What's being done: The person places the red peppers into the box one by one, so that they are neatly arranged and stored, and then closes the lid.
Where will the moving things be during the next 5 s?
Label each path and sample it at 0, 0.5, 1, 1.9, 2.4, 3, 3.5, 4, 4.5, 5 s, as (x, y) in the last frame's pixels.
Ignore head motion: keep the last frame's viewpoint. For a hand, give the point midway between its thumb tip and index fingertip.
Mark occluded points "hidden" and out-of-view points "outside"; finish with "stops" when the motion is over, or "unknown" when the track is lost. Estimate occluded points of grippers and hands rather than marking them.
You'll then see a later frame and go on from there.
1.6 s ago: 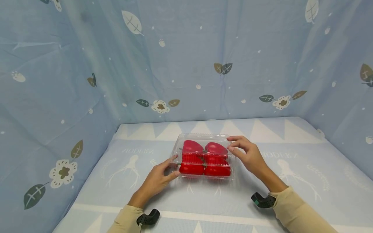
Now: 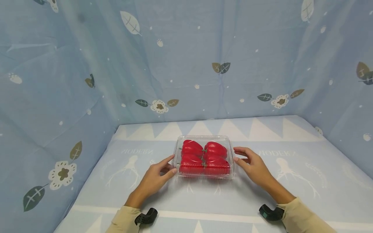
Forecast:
right hand: (232, 154) (231, 161) stops

